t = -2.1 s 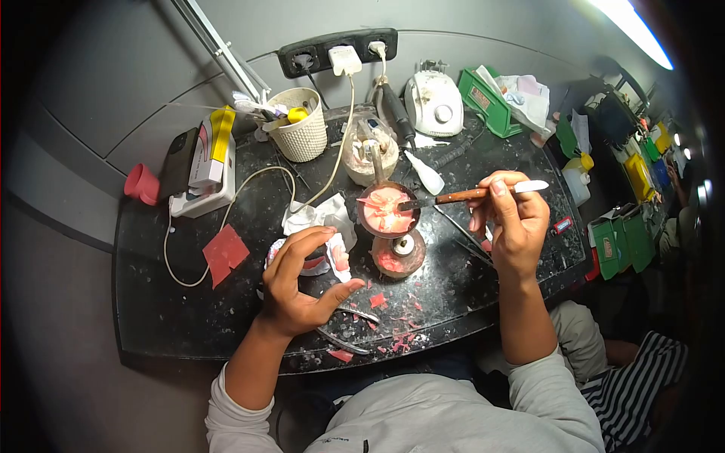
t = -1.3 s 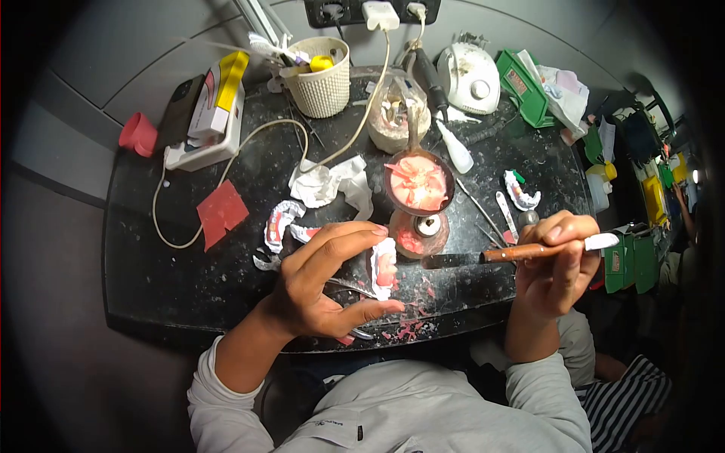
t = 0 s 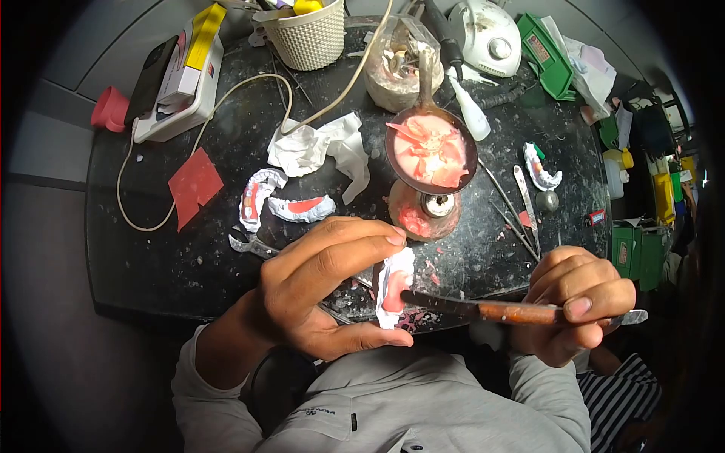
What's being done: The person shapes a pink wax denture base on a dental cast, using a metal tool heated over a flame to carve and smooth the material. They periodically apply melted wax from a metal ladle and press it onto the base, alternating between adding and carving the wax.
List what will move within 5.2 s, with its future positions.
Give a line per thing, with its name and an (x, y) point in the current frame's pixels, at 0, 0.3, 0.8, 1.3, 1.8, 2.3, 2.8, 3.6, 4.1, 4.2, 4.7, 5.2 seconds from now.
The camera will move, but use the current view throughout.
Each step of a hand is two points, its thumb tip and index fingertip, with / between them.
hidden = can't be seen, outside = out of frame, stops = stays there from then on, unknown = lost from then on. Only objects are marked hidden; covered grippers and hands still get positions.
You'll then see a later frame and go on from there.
white dental cast with pink wax and teeth: hidden (394, 286) (393, 287) (390, 282) (387, 276) (387, 274) (388, 274) (388, 281) (384, 278) (383, 277) (385, 281) (378, 261)
wax knife with wooden handle: (519, 313) (517, 315) (513, 306) (514, 298) (518, 287) (521, 281) (520, 274) (519, 292) (517, 293) (527, 282) (516, 289) (563, 189)
right hand: (584, 368)/(571, 306) (580, 376)/(569, 307) (580, 362)/(551, 301) (576, 368)/(550, 296) (580, 325)/(560, 269) (584, 313)/(557, 263) (583, 303)/(564, 252) (584, 323)/(568, 262) (589, 330)/(570, 264) (599, 318)/(575, 262) (589, 300)/(562, 250) (611, 199)/(597, 182)

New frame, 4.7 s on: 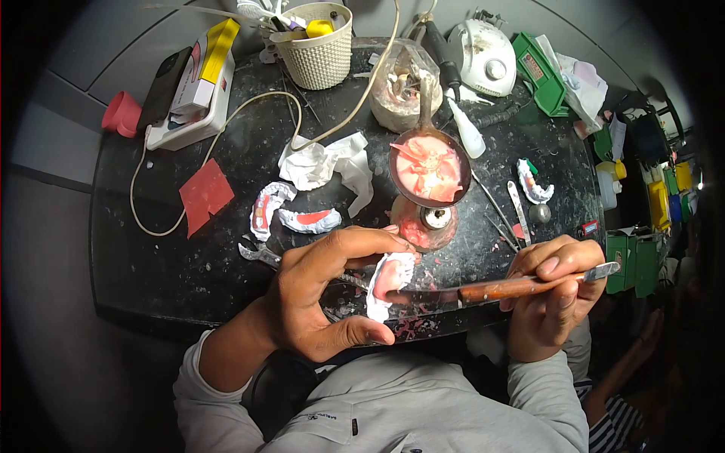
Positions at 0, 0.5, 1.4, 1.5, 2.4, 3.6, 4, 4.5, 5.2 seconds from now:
white dental cast with pink wax and teeth: (389, 284) (383, 266) (382, 254) (383, 255) (384, 258) (379, 248) (378, 242) (380, 252) (375, 238)
wax knife with wooden handle: (505, 289) (548, 200) (506, 254) (502, 258) (504, 260) (541, 212) (539, 215) (545, 210) (534, 190)
left hand: (387, 348)/(391, 238) (390, 325)/(378, 221) (396, 302)/(378, 214) (396, 302)/(382, 216) (396, 309)/(385, 218) (395, 291)/(387, 214) (388, 285)/(374, 210) (393, 293)/(378, 227) (386, 276)/(369, 208)
right hand: (571, 295)/(548, 254) (593, 207)/(581, 192) (568, 250)/(545, 222) (563, 255)/(540, 226) (565, 256)/(541, 229) (598, 209)/(575, 197) (598, 211)/(574, 200) (603, 211)/(579, 196) (567, 190)/(558, 180)

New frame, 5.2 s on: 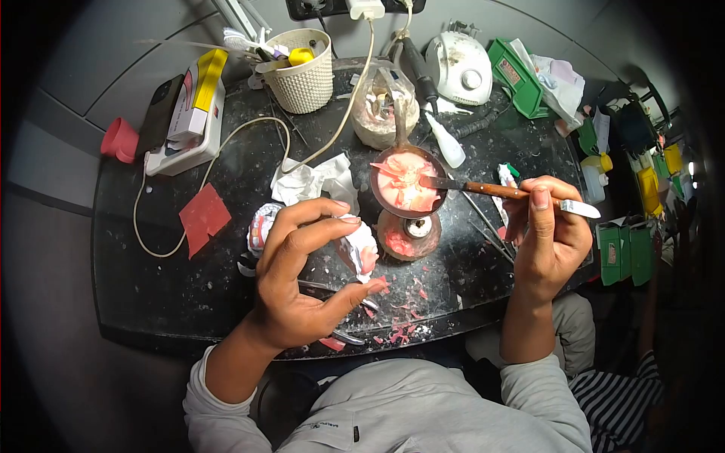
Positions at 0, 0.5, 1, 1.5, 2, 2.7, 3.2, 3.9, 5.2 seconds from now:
white dental cast with pink wax and teeth: (359, 249) (359, 250) (358, 248) (370, 256) (369, 255) (374, 257) (367, 252) (320, 236) (285, 225)
wax knife with wooden handle: (506, 193) (506, 191) (507, 187) (491, 250) (482, 257) (482, 254) (518, 236) (568, 186) (530, 176)
left hand: (373, 284)/(350, 222) (371, 282)/(353, 221) (372, 281)/(350, 221) (385, 292)/(364, 224) (386, 291)/(365, 222) (384, 287)/(371, 226) (382, 286)/(364, 221) (357, 250)/(330, 197) (235, 195)/(310, 192)
right hand: (539, 189)/(529, 180) (538, 185)/(526, 176) (541, 178)/(527, 172) (542, 258)/(525, 229) (520, 264)/(511, 234) (522, 254)/(510, 230) (561, 226)/(541, 214) (591, 167)/(575, 174) (538, 158)/(534, 166)

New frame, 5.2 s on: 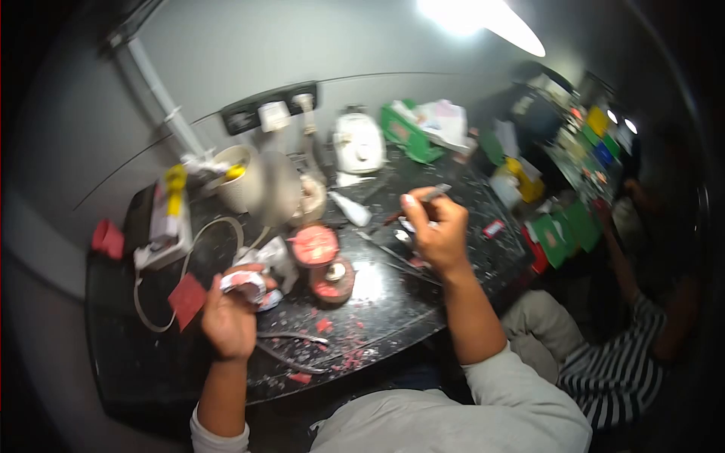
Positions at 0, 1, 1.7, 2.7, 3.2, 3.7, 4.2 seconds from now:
white dental cast with pink wax and teeth: (244, 285) (245, 293) (264, 280) (284, 291) (292, 299) stops
wax knife with wooden handle: (406, 211) (397, 225) (382, 230) (389, 251) (351, 289) stops
left hand: (211, 270)/(255, 263) (216, 302)/(259, 273) (269, 301)/(262, 259) (291, 316)/(281, 272) (302, 325)/(292, 280) stops
right hand: (407, 196)/(407, 202) (403, 209)/(403, 214) (400, 222)/(399, 215) (418, 235)/(410, 229) (377, 297)/(376, 276) (377, 299)/(374, 277) (374, 292)/(373, 276)

